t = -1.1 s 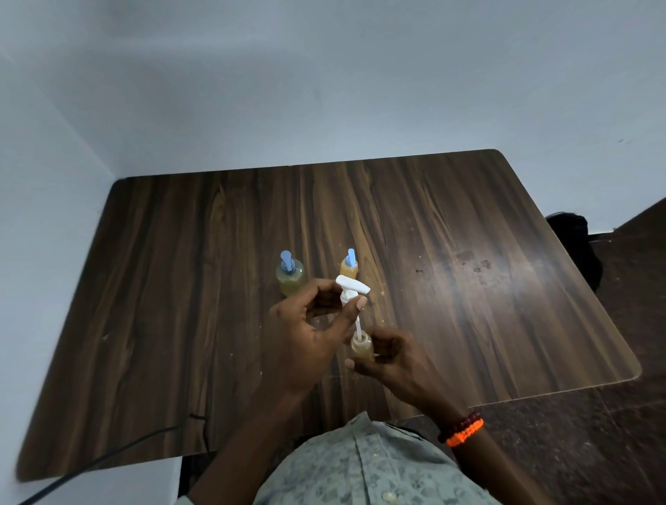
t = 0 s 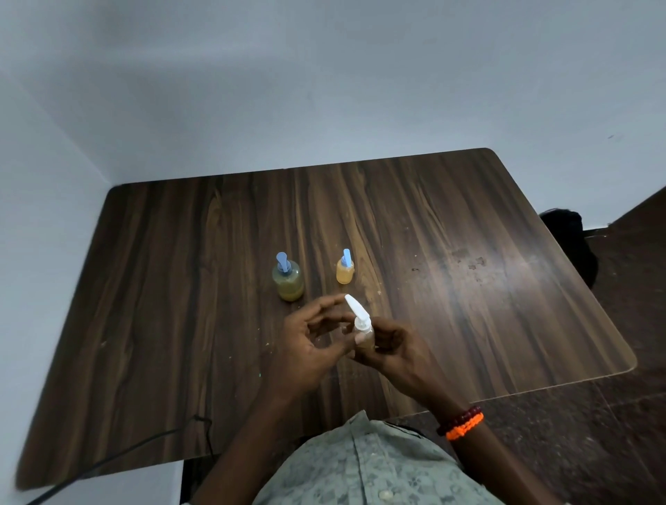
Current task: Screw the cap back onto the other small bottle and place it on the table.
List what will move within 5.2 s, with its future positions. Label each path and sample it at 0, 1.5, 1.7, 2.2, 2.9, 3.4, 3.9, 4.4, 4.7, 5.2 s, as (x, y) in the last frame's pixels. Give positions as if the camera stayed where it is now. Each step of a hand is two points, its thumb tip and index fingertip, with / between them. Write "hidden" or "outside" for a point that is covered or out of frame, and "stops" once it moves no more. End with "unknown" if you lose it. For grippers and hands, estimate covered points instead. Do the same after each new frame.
white pump cap: (360, 313) (367, 317) (360, 314) (363, 306) (369, 308) (384, 305) (408, 277) (396, 261) (389, 256) (383, 253)
small clear bottle of amber liquid: (364, 340) (368, 341) (365, 338) (367, 337) (370, 339) (382, 335) (397, 290) (388, 265) (382, 259) (380, 259)
left hand: (362, 336)/(348, 295) (373, 328)/(374, 315) (380, 327)/(364, 301) (379, 327)/(344, 281) (377, 329)/(372, 312) (387, 324)/(383, 306) (412, 284)/(402, 278) (339, 303)/(329, 296) (346, 296)/(330, 286) (313, 293)/(285, 294)
right hand: (353, 348)/(350, 326) (358, 343)/(351, 323) (355, 340)/(350, 325) (356, 338)/(351, 326) (357, 341)/(351, 324) (370, 339)/(363, 323) (401, 294)/(400, 281) (396, 266)/(390, 260) (383, 255)/(380, 254) (376, 256)/(374, 253)

